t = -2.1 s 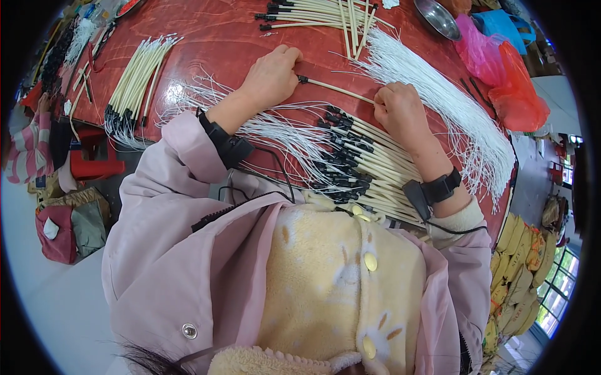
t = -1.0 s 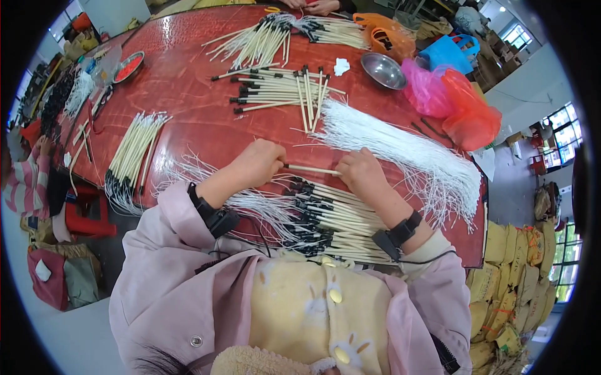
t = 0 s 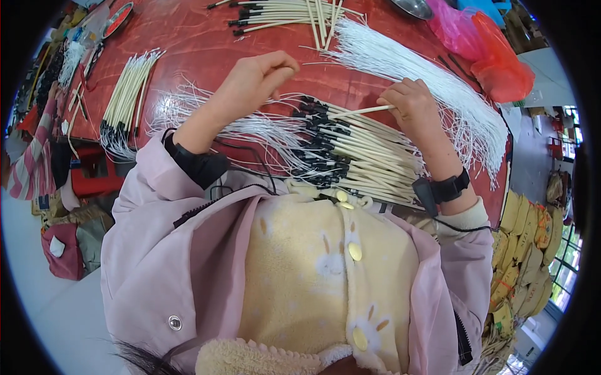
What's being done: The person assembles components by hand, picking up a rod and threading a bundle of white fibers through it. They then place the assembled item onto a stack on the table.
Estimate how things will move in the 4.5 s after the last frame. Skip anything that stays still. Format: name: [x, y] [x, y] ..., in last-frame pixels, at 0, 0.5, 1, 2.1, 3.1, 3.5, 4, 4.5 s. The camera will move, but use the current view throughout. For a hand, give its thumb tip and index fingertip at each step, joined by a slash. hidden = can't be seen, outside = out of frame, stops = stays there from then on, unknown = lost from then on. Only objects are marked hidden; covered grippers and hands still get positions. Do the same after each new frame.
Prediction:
cream rod with black tip: [362, 111] [356, 114] [360, 112] [357, 115] [350, 109] [350, 105] [373, 152] hidden
thin white string: [312, 64] hidden hidden hidden hidden [305, 103] [244, 118] hidden
left hand: [289, 72]/[290, 72] [314, 118]/[315, 116] [315, 108]/[316, 107] [313, 122]/[309, 121] [310, 119]/[309, 114] [301, 105]/[299, 101] [149, 90]/[145, 90] [331, 67]/[331, 58]
right hand: [388, 103]/[387, 99] [386, 104]/[384, 100] [386, 101]/[386, 97] [381, 101]/[384, 96] [379, 109]/[379, 97] [381, 109]/[382, 96] [405, 161]/[409, 146] [401, 109]/[405, 90]

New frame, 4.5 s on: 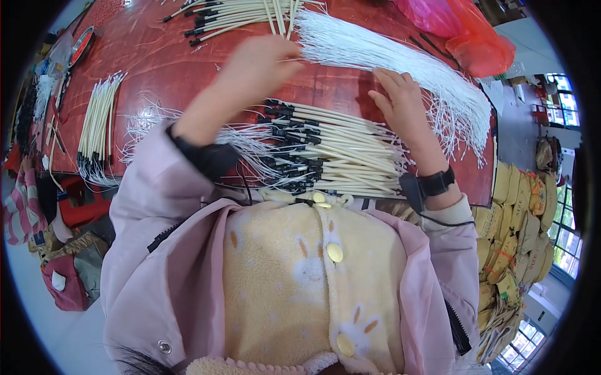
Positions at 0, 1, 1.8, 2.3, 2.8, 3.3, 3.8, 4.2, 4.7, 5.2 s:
thin white string: hidden hidden [358, 83] [323, 90] [330, 87] [321, 87] [315, 87] [314, 84] stops
left hand: [290, 63]/[289, 54] [337, 64]/[336, 60] [329, 86]/[328, 78] [264, 97]/[269, 88] [266, 87]/[264, 81] [261, 85]/[260, 81] [258, 46]/[252, 38] [262, 23]/[263, 20] [207, 86]/[209, 78] [217, 93]/[219, 85]
right hand: [372, 96]/[374, 75] [388, 92]/[388, 73] [382, 100]/[378, 80] [371, 108]/[370, 86] [377, 113]/[379, 87] [373, 115]/[376, 87] [376, 113]/[375, 87] [372, 114]/[376, 88] [373, 109]/[375, 86] [369, 109]/[375, 87]

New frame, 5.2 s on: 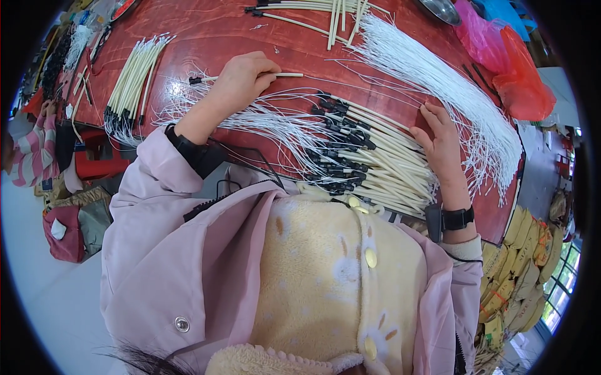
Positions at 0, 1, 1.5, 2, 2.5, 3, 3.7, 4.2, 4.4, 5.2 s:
cream rod with black tip: [246, 76] [345, 69] [352, 74] [387, 87] hidden hidden hidden hidden hidden hidden
cream rod with black tip: [300, 24] [300, 24] [300, 24] [300, 24] [300, 24] [300, 24] [300, 24] [300, 24] [308, 25] [235, 61]
thin white string: [366, 88] [331, 58] [311, 43] [267, 32] hidden hidden hidden hidden hidden hidden
thin white string: hidden hidden hidden hidden hidden [396, 78] [378, 92] [363, 87] stops
left hand: [272, 75]/[275, 67] [383, 98]/[382, 93] [309, 45]/[308, 36] [188, 24]/[186, 21] [179, 68]/[171, 59] [345, 64]/[345, 57] [331, 83]/[330, 78] [305, 70]/[295, 68] [313, 39]/[307, 32] [263, 57]/[266, 50]
right hand: [415, 127]/[424, 107] [391, 131]/[401, 93] [397, 108]/[399, 96] [436, 122]/[439, 119] [438, 177]/[445, 164] [438, 107]/[437, 95] [418, 121]/[421, 96] [410, 131]/[421, 102] stops

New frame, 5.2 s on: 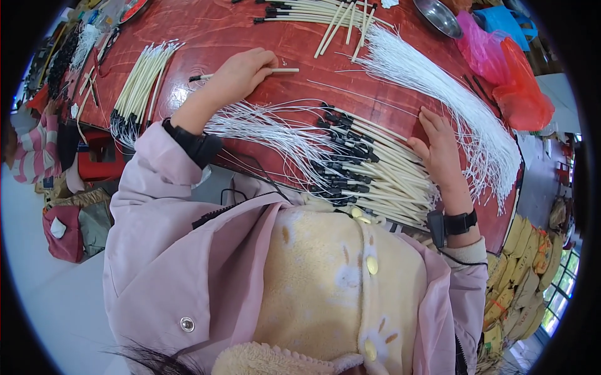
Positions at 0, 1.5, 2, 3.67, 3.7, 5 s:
cream rod with black tip: [244, 72] [255, 74] [326, 82] hidden hidden hidden
thin white string: [366, 96] [367, 93] [394, 104] hidden hidden hidden
left hand: [270, 69]/[274, 62] [280, 72]/[283, 66] [353, 89]/[358, 84] [344, 68]/[344, 60] [359, 73]/[360, 65] [400, 76]/[394, 75]
right hand: [411, 141]/[423, 114] [405, 140]/[422, 113] [394, 141]/[408, 106] [426, 149]/[431, 130] [422, 143]/[426, 125] [421, 108]/[424, 108]

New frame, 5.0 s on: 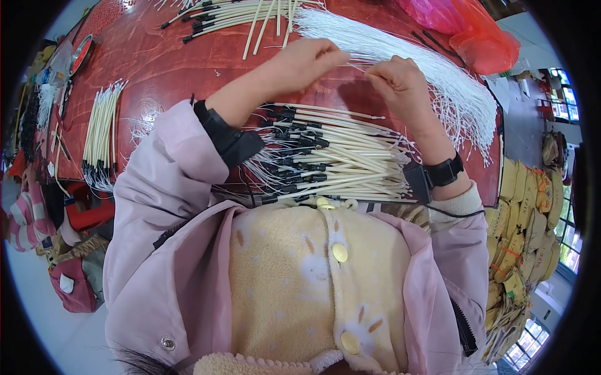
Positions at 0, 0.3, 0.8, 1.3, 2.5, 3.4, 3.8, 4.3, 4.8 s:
cream rod with black tip: hidden hidden hidden hidden [179, 94] [183, 85] [184, 84] [186, 83] [279, 79]
thin white string: [357, 67] [336, 75] [323, 86] [308, 84] [305, 80] [306, 81] [305, 79] [307, 81] [234, 61]
left hand: [337, 52]/[331, 52] [308, 79]/[298, 84] [259, 82]/[249, 85] [234, 82]/[225, 84] [201, 87]/[203, 79] [206, 79]/[208, 72] unknown
right hand: [367, 78]/[370, 77] [366, 94]/[367, 89] [381, 120]/[386, 93] [386, 120]/[386, 92] [382, 114]/[385, 90] [379, 116]/[385, 92] [380, 115]/[385, 92] [379, 112]/[385, 92] [350, 108]/[350, 80]

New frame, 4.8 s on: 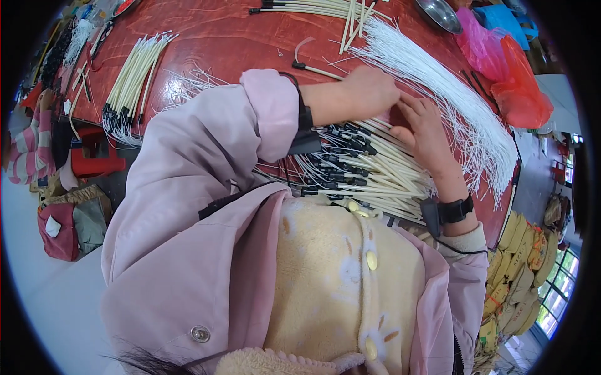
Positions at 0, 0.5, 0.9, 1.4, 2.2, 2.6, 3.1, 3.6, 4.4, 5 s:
cream rod with black tip: [338, 78] [345, 82] [346, 84] [420, 60] hidden hidden hidden hidden hidden hidden
thin white string: [300, 47] [305, 42] [309, 34] [246, 2] hidden hidden hidden hidden hidden hidden
left hand: [374, 99]/[373, 94] [306, 48]/[288, 47] [305, 37]/[297, 39] [138, 9]/[143, 10] [359, 80]/[356, 67] [409, 178]/[413, 165] [390, 196]/[403, 179] [388, 197]/[401, 179] [387, 195]/[401, 178] [415, 85]/[407, 97]
right hand: [397, 126]/[404, 99] [383, 101]/[386, 86] [373, 91]/[372, 87] [459, 93]/[459, 87] [454, 152]/[455, 143] [450, 170]/[447, 154] [445, 178]/[445, 171] [452, 185]/[452, 176] [500, 173]/[503, 161] [475, 135]/[475, 121]

